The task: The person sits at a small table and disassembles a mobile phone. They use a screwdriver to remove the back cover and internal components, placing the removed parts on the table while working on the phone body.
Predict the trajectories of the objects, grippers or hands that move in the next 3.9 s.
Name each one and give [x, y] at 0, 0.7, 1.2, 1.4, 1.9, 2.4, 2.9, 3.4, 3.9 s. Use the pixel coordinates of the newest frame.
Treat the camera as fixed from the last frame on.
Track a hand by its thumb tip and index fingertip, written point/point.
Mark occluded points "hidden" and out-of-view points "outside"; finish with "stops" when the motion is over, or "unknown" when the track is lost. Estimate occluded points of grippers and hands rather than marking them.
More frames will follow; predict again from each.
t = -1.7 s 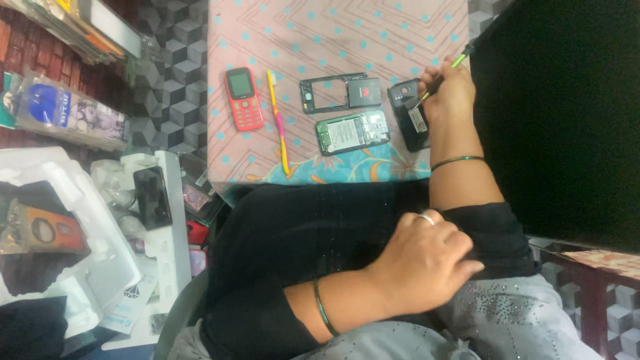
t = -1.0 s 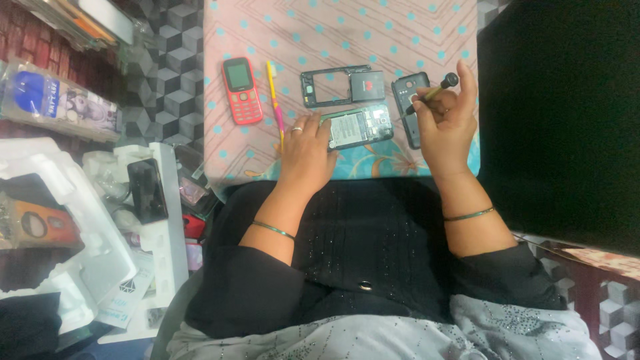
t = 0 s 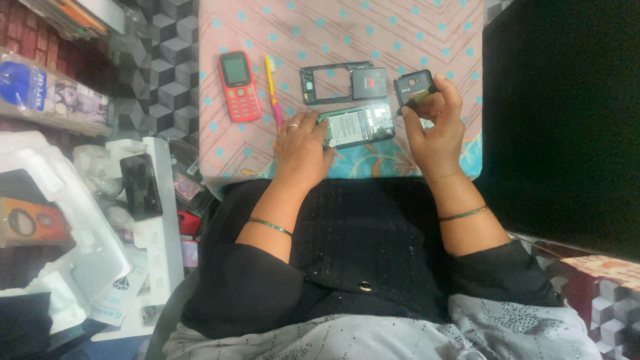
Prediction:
green and black screwdriver: [417, 101] [419, 102] [420, 104] [416, 103] [410, 103] [410, 105] [411, 103] [413, 102] [402, 115]
left hand: [331, 153]/[326, 122] [331, 148]/[326, 117] [333, 149]/[327, 115] [332, 148]/[327, 114] [329, 149]/[319, 104] [332, 148]/[324, 114] stops
right hand: [404, 111]/[436, 78] [409, 109]/[447, 77] [412, 114]/[444, 80] [407, 114]/[436, 83] [403, 115]/[426, 84] [403, 113]/[426, 87] [404, 113]/[430, 87] [403, 111]/[434, 85] [387, 124]/[412, 100]

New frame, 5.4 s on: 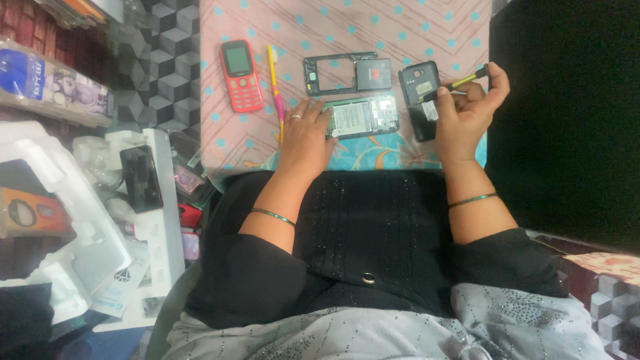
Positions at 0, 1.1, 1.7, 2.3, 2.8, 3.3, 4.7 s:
green and black screwdriver: [451, 87] [428, 89] [427, 86] [448, 85] [446, 91] [443, 89] [440, 99]
right hand: [440, 90]/[487, 67] [421, 98]/[457, 70] [417, 95]/[451, 65] [433, 94]/[480, 66] [434, 92]/[484, 62] [430, 94]/[482, 60] [433, 93]/[478, 67]

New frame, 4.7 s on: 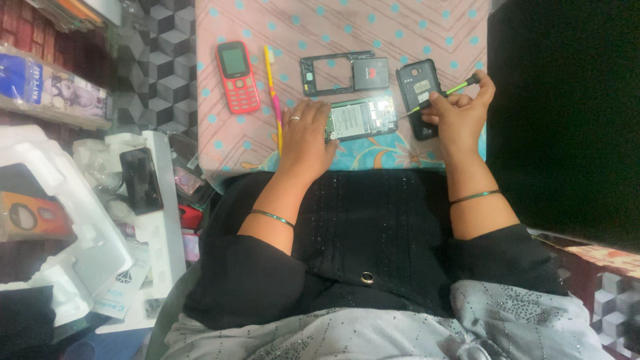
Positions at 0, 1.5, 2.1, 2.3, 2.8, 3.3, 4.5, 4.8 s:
green and black screwdriver: [440, 97] [436, 94] [426, 97] [430, 95] [442, 92] [436, 87] stops
left hand: [334, 143]/[327, 104] [336, 143]/[327, 105] [336, 143]/[328, 106] [337, 144]/[327, 105] [336, 143]/[325, 99] [329, 136]/[324, 96] [324, 123]/[326, 99] [326, 123]/[329, 101]
right hand: [432, 91]/[478, 65] [423, 94]/[472, 60] [414, 98]/[458, 65] [417, 95]/[465, 60] [434, 92]/[484, 59] [425, 93]/[473, 62] [433, 88]/[485, 59] [431, 92]/[480, 62]

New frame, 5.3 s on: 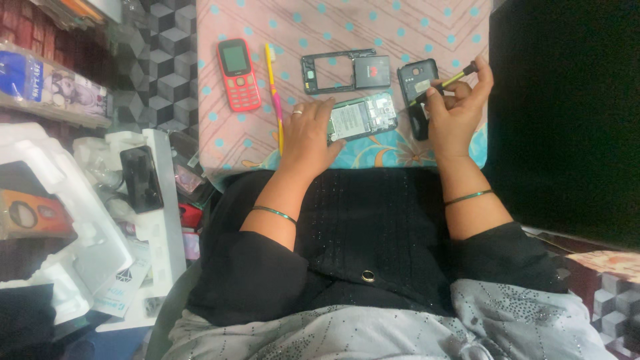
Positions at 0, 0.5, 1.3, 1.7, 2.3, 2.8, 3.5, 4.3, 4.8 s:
green and black screwdriver: [440, 87] [439, 87] [442, 89] [449, 85] [423, 90] [437, 92] [445, 91] [434, 91] [432, 93]
left hand: [340, 143]/[332, 98] [335, 140]/[332, 98] [340, 134]/[339, 113] [340, 146]/[334, 105] [333, 138]/[340, 103] [335, 143]/[334, 119] [336, 147]/[333, 123] stops
right hand: [429, 91]/[477, 59] [428, 90]/[477, 59] [432, 91]/[482, 61] [440, 90]/[493, 60] [414, 100]/[442, 66] [421, 95]/[435, 85] [437, 88]/[446, 83] [426, 90]/[433, 81] [423, 92]/[430, 83]

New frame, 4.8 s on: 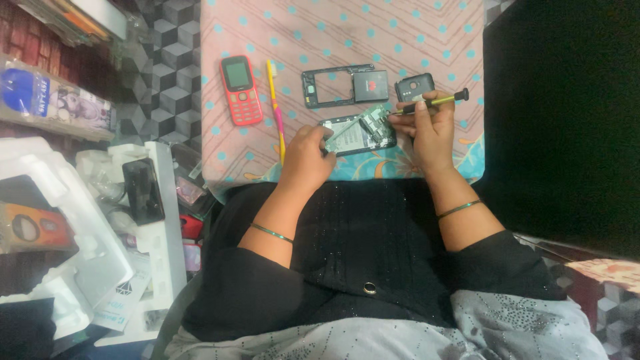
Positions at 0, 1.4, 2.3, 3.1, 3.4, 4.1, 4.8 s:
green and black screwdriver: [429, 104] [432, 103] [434, 102] [435, 103] [434, 102] [373, 130] [371, 130]
right hand: [421, 104]/[427, 94] [424, 102]/[431, 96] [426, 102]/[432, 96] [425, 102]/[432, 95] [425, 102]/[432, 95] [363, 135]/[361, 129] [361, 133]/[359, 128]

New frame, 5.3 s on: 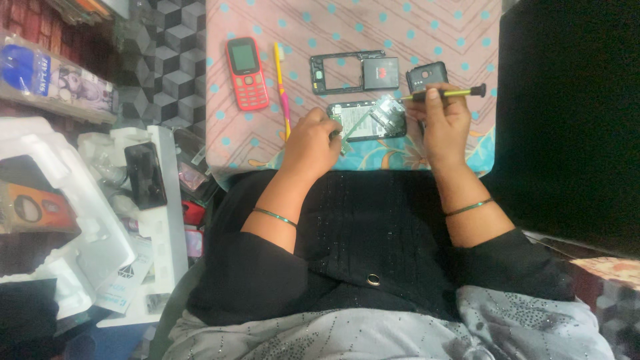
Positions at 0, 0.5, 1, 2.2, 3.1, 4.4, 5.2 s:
green and black screwdriver: [443, 94] [433, 98] [432, 98] [431, 98] [429, 101] [439, 97] [429, 99]
left hand: [340, 138]/[340, 130] [342, 156]/[342, 141] [341, 147]/[341, 129] [335, 135]/[333, 123] [335, 132]/[328, 119] [331, 129]/[325, 106] [344, 142]/[342, 136]
right hand: [430, 93]/[428, 88] [423, 95]/[423, 92] [423, 96]/[421, 93] [421, 97]/[418, 94] [419, 99]/[417, 97] [434, 93]/[430, 92] [421, 97]/[419, 93]

